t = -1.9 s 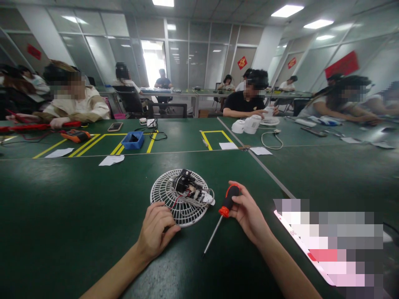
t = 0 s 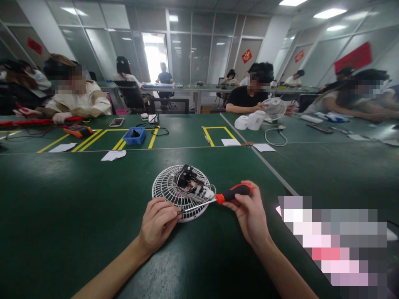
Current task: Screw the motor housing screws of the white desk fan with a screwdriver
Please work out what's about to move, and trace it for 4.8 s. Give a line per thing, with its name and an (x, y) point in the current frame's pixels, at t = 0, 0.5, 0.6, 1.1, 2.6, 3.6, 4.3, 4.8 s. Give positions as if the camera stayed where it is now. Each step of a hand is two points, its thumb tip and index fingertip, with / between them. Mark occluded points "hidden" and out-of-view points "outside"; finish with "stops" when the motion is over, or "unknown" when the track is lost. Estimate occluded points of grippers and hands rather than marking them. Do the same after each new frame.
red and black screwdriver: (220, 199) (221, 199) (221, 199) (221, 200) (239, 185) (237, 186) stops
left hand: (178, 213)/(177, 215) (179, 213)/(177, 214) (179, 213)/(178, 214) (179, 213)/(180, 213) (176, 208)/(168, 197) (180, 206)/(172, 191) (178, 206)/(169, 187) (181, 182)/(176, 173)
right hand: (235, 193)/(243, 183) (236, 195)/(247, 182) (236, 195)/(247, 181) (237, 196)/(246, 178) (254, 183)/(262, 182) (252, 184)/(261, 183) (249, 183)/(260, 184) (247, 181)/(258, 184)

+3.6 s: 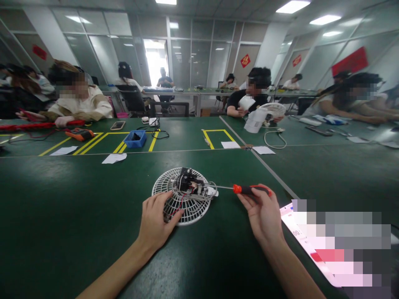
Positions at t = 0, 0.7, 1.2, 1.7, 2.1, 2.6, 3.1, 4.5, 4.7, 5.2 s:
white fan grille with motor: (182, 195) (182, 195) (183, 194) (180, 200) (178, 206) stops
red and black screwdriver: (237, 189) (236, 188) (235, 188) (233, 190) stops
left hand: (180, 209)/(172, 194) (178, 209)/(169, 190) (181, 185)/(176, 176) (169, 192)/(170, 184) (165, 197)/(167, 189) (165, 198)/(165, 190) (163, 197)/(167, 191) (163, 196)/(165, 191) (164, 195)/(162, 191) (165, 195)/(161, 193)
right hand: (251, 186)/(261, 186) (249, 186)/(259, 187) (247, 184)/(258, 187) (249, 184)/(255, 184) (248, 183)/(255, 181) (245, 186)/(252, 182) (245, 186)/(257, 181) (251, 187)/(255, 183) stops

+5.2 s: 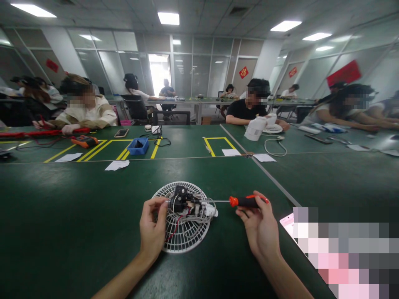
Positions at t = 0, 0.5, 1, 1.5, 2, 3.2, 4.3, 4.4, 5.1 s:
left hand: (166, 203)/(163, 201) (164, 204)/(163, 201) (164, 204)/(164, 201) (165, 205)/(166, 201) (167, 206)/(166, 201) (169, 209)/(163, 199) (167, 201)/(167, 192) (167, 201)/(172, 197) (166, 203)/(172, 200)
right hand: (253, 196)/(256, 193) (251, 196)/(253, 194) (248, 195)/(253, 196) (247, 196)/(253, 194) (244, 196)/(252, 193) (248, 195)/(256, 191) (254, 201)/(255, 197) (251, 199)/(253, 195) (249, 191)/(250, 200)

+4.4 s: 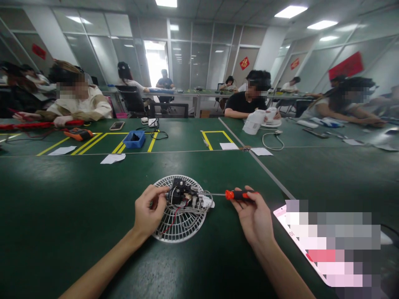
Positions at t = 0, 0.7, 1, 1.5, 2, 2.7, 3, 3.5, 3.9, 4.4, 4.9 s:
right hand: (247, 191)/(249, 188) (245, 184)/(246, 193) (250, 191)/(249, 188) (252, 191)/(251, 188) (248, 184)/(251, 184) (251, 184)/(249, 189) (248, 183)/(247, 186) (249, 184)/(248, 183) (246, 190)/(249, 184) (245, 187)/(247, 183) (244, 184)/(246, 184)

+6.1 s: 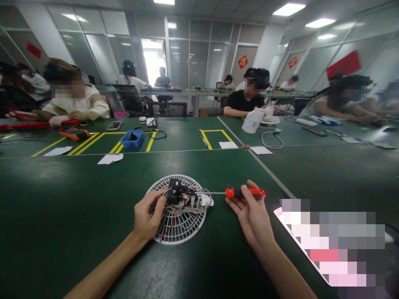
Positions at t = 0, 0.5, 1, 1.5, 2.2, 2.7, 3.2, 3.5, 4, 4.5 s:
left hand: (163, 196)/(167, 192) (162, 197)/(167, 192) (161, 197)/(167, 191) (161, 197)/(166, 190) (166, 199)/(165, 191) (167, 199)/(165, 191) (169, 199)/(165, 191) (173, 200)/(165, 191) stops
right hand: (242, 186)/(248, 181) (237, 189)/(245, 182) (238, 190)/(244, 186) (238, 186)/(242, 186) (240, 185)/(238, 186) (248, 184)/(245, 183) (242, 188)/(246, 186) (240, 191)/(242, 185) (239, 194)/(243, 184) (236, 194)/(241, 186)

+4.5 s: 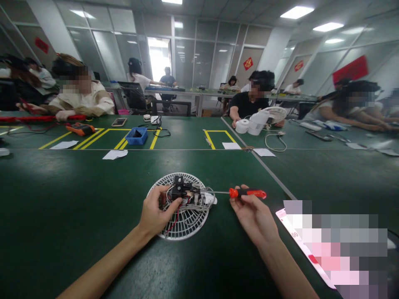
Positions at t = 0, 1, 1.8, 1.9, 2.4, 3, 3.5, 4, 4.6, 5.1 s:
right hand: (240, 193)/(245, 186) (252, 185)/(246, 185) (241, 190)/(242, 183) (240, 190)/(243, 183) (245, 185)/(245, 183) (244, 186)/(245, 185) (245, 190)/(247, 182) (246, 194)/(250, 182) (241, 185)/(247, 188) (249, 184)/(250, 188)

